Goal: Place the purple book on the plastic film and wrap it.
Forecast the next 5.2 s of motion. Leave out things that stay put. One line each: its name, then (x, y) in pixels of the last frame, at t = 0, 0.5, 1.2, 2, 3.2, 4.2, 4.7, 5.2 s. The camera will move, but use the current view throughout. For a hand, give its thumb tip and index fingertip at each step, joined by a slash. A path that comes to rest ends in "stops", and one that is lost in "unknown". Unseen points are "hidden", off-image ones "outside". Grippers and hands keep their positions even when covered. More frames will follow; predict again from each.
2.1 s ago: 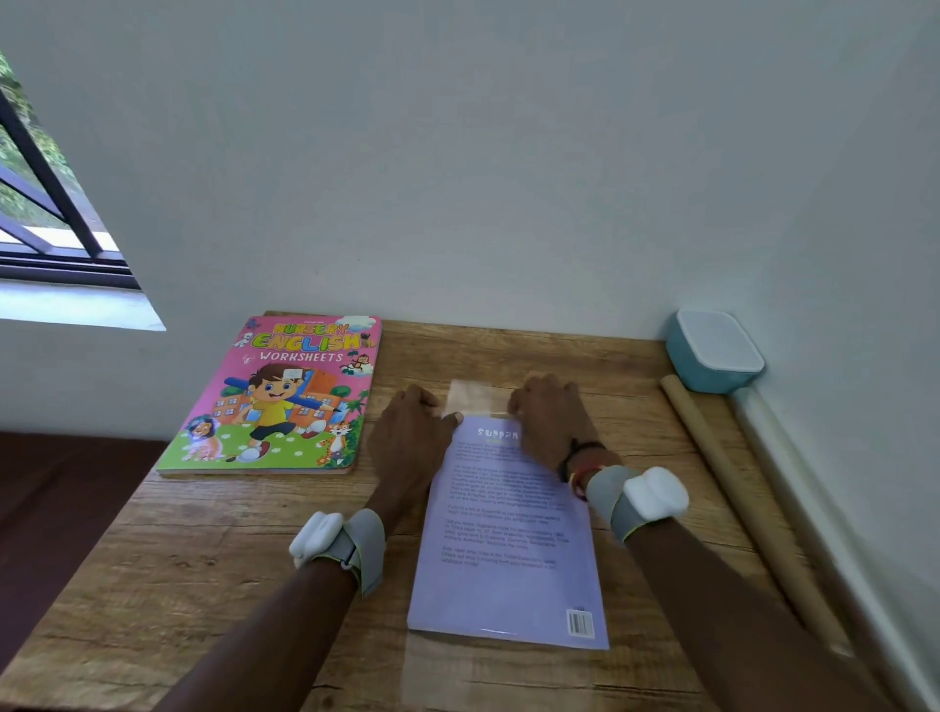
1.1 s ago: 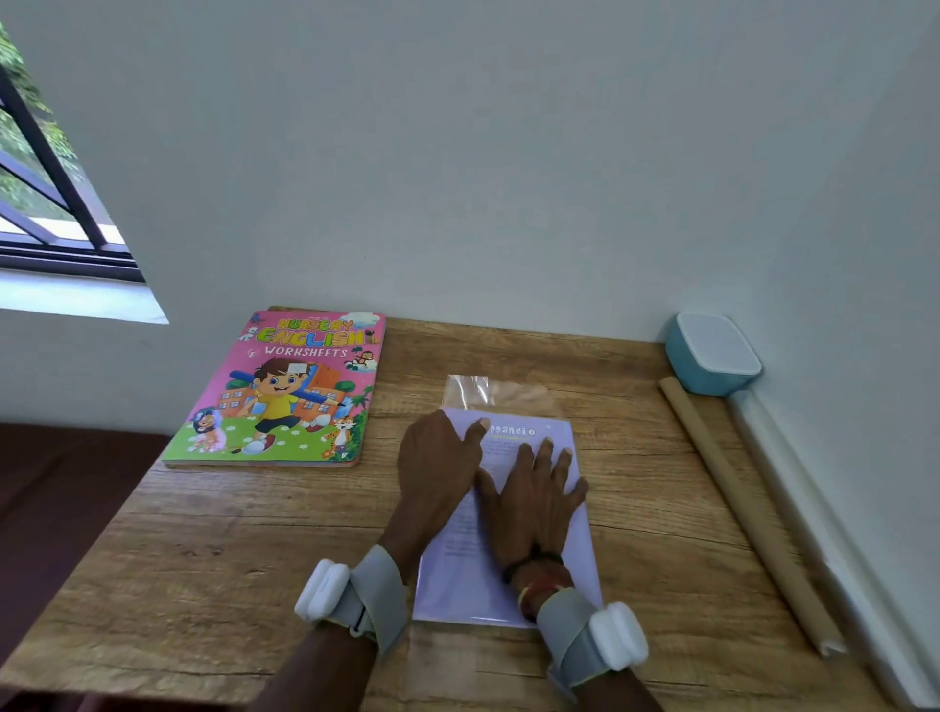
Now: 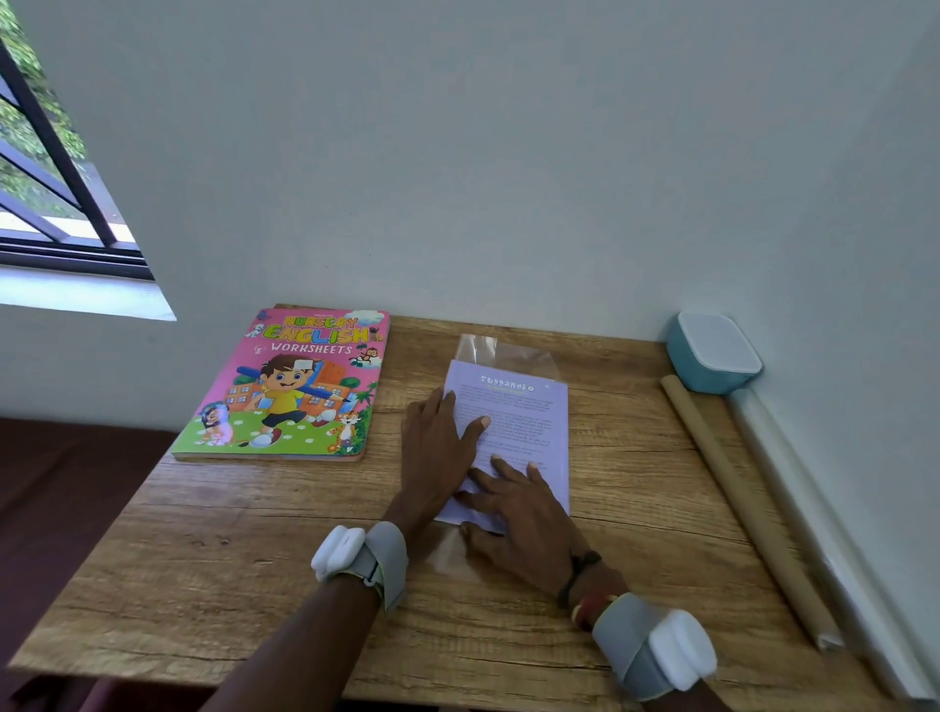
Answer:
purple book: (502, 446) (508, 447) (489, 485) (501, 511) (498, 483) (501, 500) stops
clear plastic film: (501, 449) (505, 450) (498, 498) (504, 517) (499, 488) (505, 509) (507, 514) (511, 516)
left hand: (481, 417)/(448, 392) (472, 404)/(453, 420) (497, 405)/(481, 397) (469, 412)/(447, 415) (480, 402)/(463, 395) (482, 401)/(460, 408) (471, 402)/(450, 411) (481, 395)/(469, 408)
right hand: (467, 526)/(455, 485) (432, 466)/(487, 434) (537, 492)/(514, 471) (514, 416)/(530, 419) (414, 566)/(421, 527) (493, 424)/(511, 395) (512, 414)/(545, 417) (527, 400)/(542, 381)

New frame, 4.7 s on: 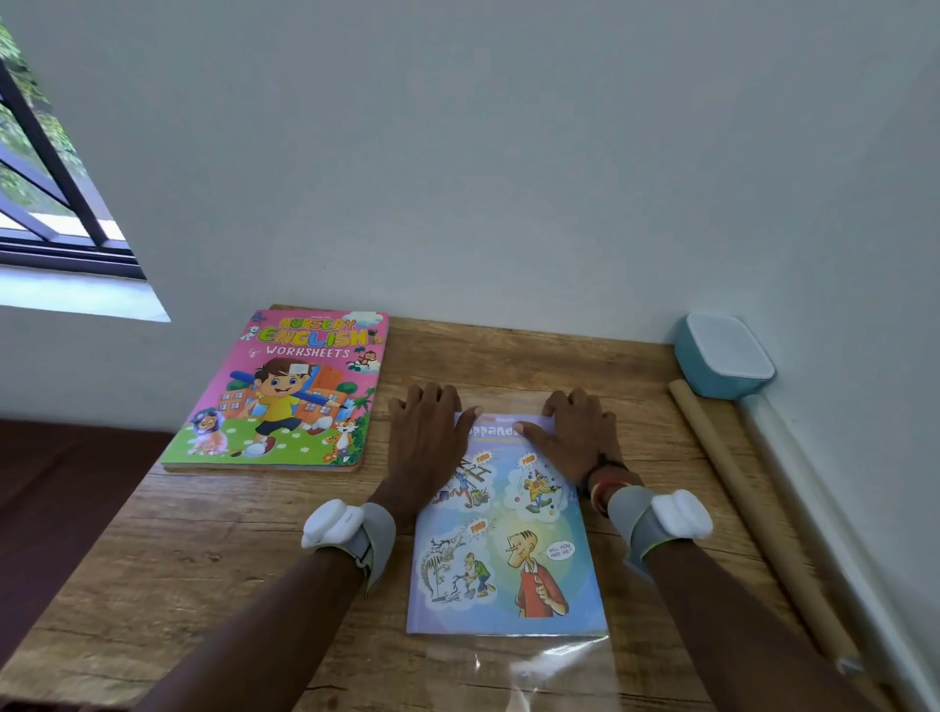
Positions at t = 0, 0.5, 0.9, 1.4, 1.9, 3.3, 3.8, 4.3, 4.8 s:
purple book: (507, 518) (509, 515) (507, 510) (520, 516) (520, 518) (519, 532) (515, 532) (540, 516) (531, 487)
clear plastic film: (510, 526) (513, 528) (510, 524) (524, 530) (525, 533) (522, 544) (518, 544) (552, 522) (536, 479)
left hand: (473, 408)/(450, 418) (483, 402)/(470, 415) (479, 379)/(462, 412) (471, 386)/(452, 411) (462, 408)/(445, 416) (482, 452)/(488, 444) (483, 456)/(484, 447) (488, 422)/(497, 411) (439, 473)/(425, 465)
right hand: (515, 422)/(549, 424) (531, 407)/(546, 388) (530, 380)/(549, 392) (546, 380)/(549, 396) (550, 389)/(555, 406) (536, 438)/(536, 429) (528, 451)/(548, 443) (500, 477)/(520, 447) (478, 479)/(490, 432)

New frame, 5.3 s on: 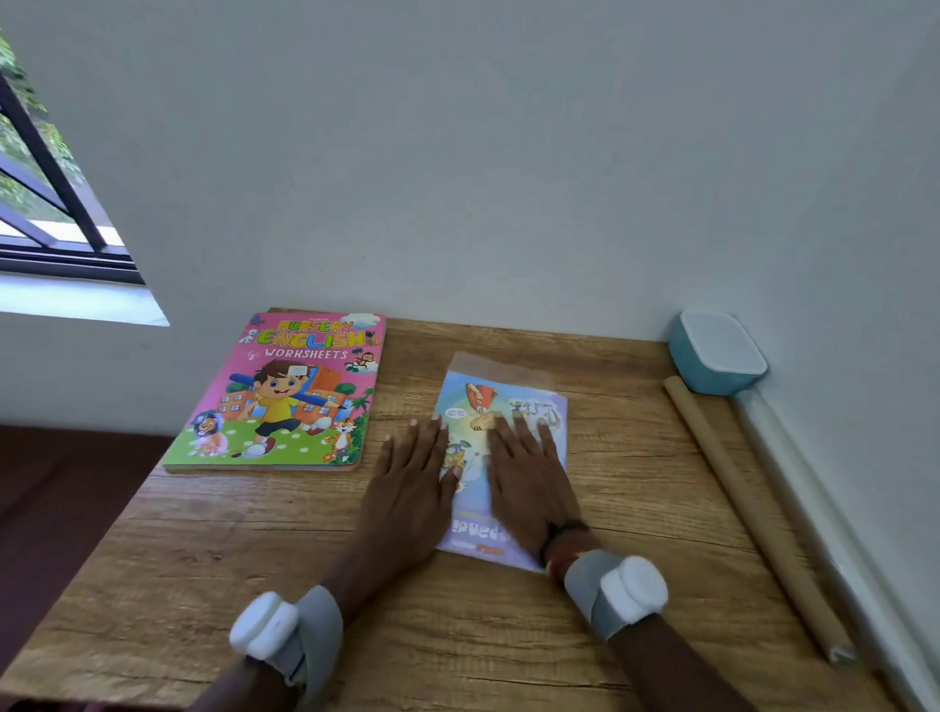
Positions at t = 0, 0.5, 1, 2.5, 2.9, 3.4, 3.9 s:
purple book: (499, 467) (486, 457) (485, 460) (500, 517) (499, 509) (497, 510) (497, 525)
clear plastic film: (499, 458) (484, 448) (483, 451) (499, 510) (499, 509) (497, 510) (497, 525)
left hand: (453, 469)/(438, 432) (439, 465)/(431, 426) (501, 447)/(491, 424) (459, 400)/(424, 394) (454, 391)/(440, 381) (457, 390)/(445, 412) (447, 410)/(436, 421)
right hand: (486, 463)/(484, 442) (498, 471)/(527, 429) (499, 480)/(527, 446) (504, 427)/(530, 427) (453, 421)/(480, 405) (496, 404)/(527, 417) (511, 423)/(524, 423)

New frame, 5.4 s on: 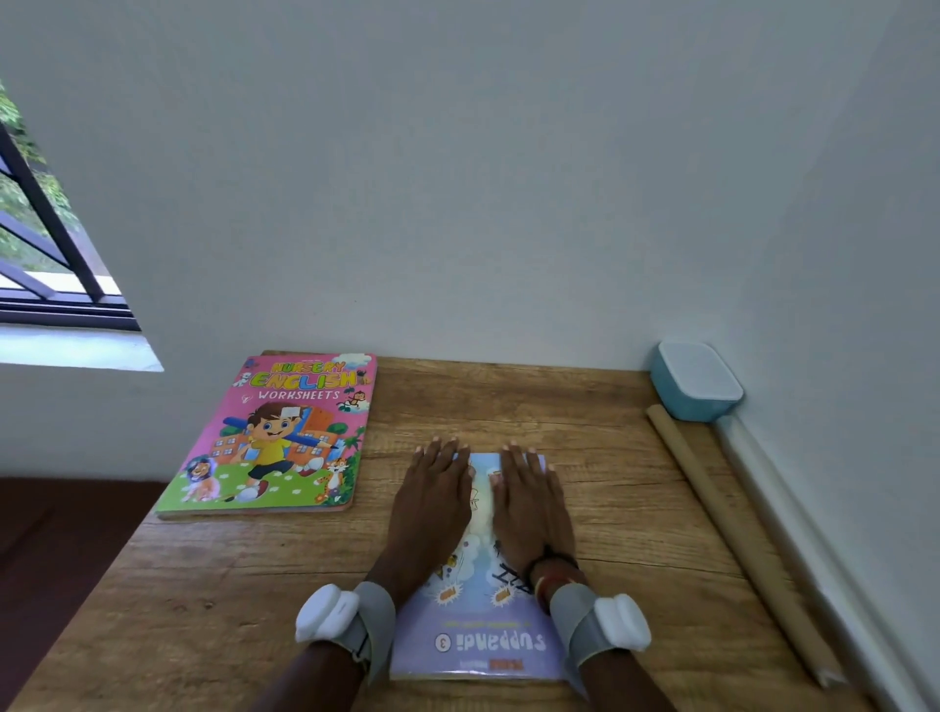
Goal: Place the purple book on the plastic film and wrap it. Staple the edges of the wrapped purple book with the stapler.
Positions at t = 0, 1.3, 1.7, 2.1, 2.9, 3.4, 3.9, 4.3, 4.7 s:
purple book: (488, 558) (493, 547) (495, 549) (482, 533) stops
clear plastic film: (488, 558) (493, 547) (495, 549) (482, 533) stops
white container lid: (701, 370) (701, 370) (701, 370) (701, 370) (705, 360) (613, 362) (603, 385) (607, 395) (607, 395)
left hand: (465, 472)/(462, 453) (471, 469)/(466, 439) (550, 448)/(543, 438) (665, 365)/(692, 412) (682, 352)/(693, 365) (615, 371)/(602, 387) (667, 402)/(630, 366) (709, 415)/(693, 391) (712, 428)/(691, 398)
right hand: (506, 475)/(515, 444) (515, 472)/(534, 441) (562, 455)/(576, 439) (676, 392)/(709, 372) (701, 378)/(705, 380) (668, 375)/(661, 383) (692, 364)/(703, 368) (674, 369)/(673, 375) (679, 368)/(687, 373)

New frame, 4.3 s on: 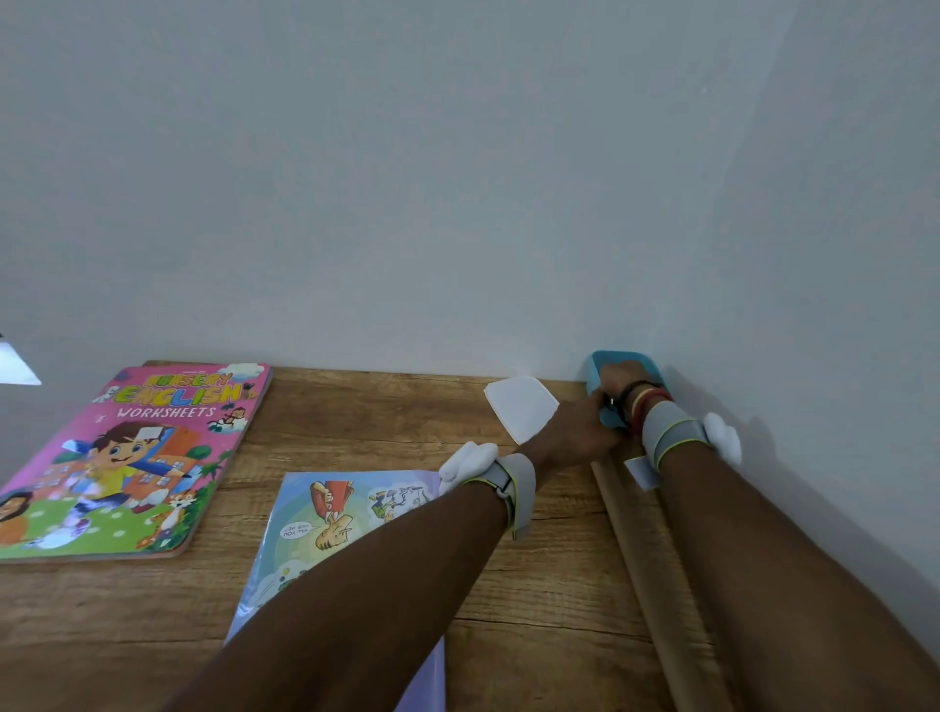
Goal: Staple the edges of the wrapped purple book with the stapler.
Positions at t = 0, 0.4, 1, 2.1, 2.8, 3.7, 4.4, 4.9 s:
purple book: (341, 580) (341, 580) (341, 580) (395, 542) (403, 604) (407, 595) (410, 593) (396, 597)
clear plastic film: (341, 580) (341, 580) (341, 580) (395, 542) (403, 604) (407, 595) (410, 593) (396, 597)
small blue and silver stapler: hidden hidden (594, 337) (450, 469) (461, 511) (360, 422) (331, 446) (298, 463)
left hand: (630, 434)/(618, 405) (634, 450)/(619, 412) (521, 382)/(504, 372) (427, 480)/(421, 459) (368, 482)/(338, 490) (309, 448)/(311, 493) (286, 467)/(299, 465) (256, 452)/(278, 452)
right hand: (601, 379)/(605, 386) (607, 378)/(621, 383) (603, 320)/(592, 318) (424, 497)/(442, 467) (404, 509)/(448, 493) (359, 422)/(364, 415) (305, 434)/(336, 457) (278, 454)/(307, 474)

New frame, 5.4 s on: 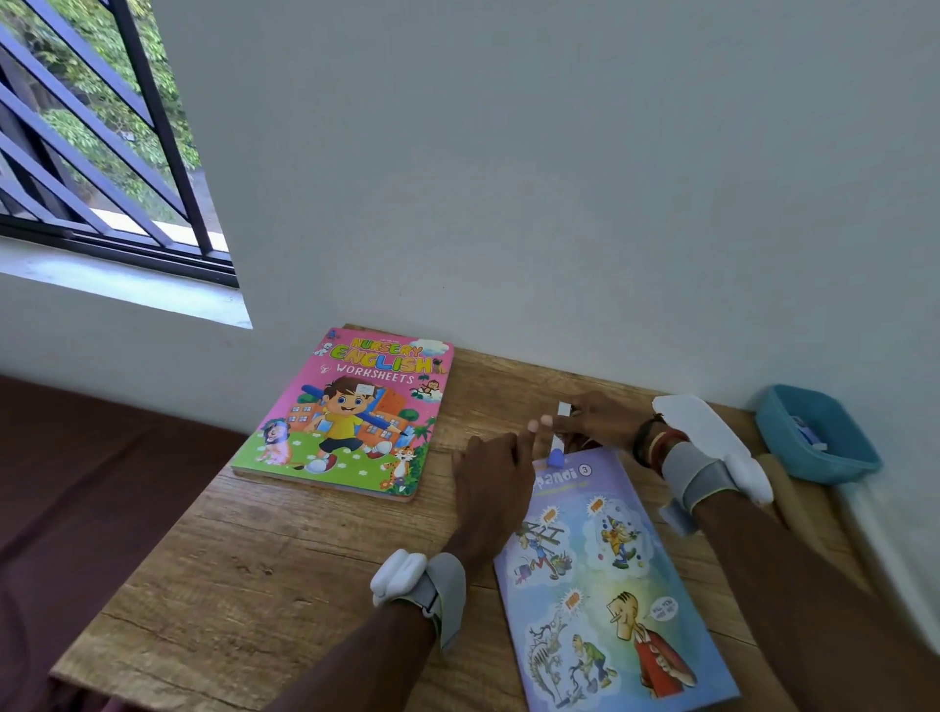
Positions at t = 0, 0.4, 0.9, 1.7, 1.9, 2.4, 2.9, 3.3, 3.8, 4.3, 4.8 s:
purple book: (599, 575) (600, 576) (596, 582) (571, 576) (558, 582) (557, 587) (546, 573) stops
clear plastic film: (599, 575) (600, 576) (596, 582) (571, 576) (558, 582) (557, 587) (546, 573) stops
small blue and silver stapler: (560, 435) (589, 423) (646, 434) (640, 448) (620, 461) (595, 474) (665, 457) (678, 474) (662, 468) stops
left hand: (525, 431)/(519, 475) (556, 440)/(550, 461) (602, 448)/(595, 464) (496, 453)/(492, 473) (509, 477)/(480, 491) (553, 482)/(546, 479) (537, 485)/(518, 484) (623, 471)/(619, 469) (623, 469)/(611, 474) (614, 469)/(592, 481) (613, 464)/(601, 476)
right hand: (539, 417)/(560, 441) (572, 404)/(595, 428) (645, 407)/(649, 432) (637, 418)/(639, 446) (601, 440)/(614, 462) (569, 461)/(588, 483) (661, 426)/(659, 456) (672, 440)/(667, 469) (655, 439)/(654, 468) (645, 445)/(646, 462) (655, 434)/(656, 455)

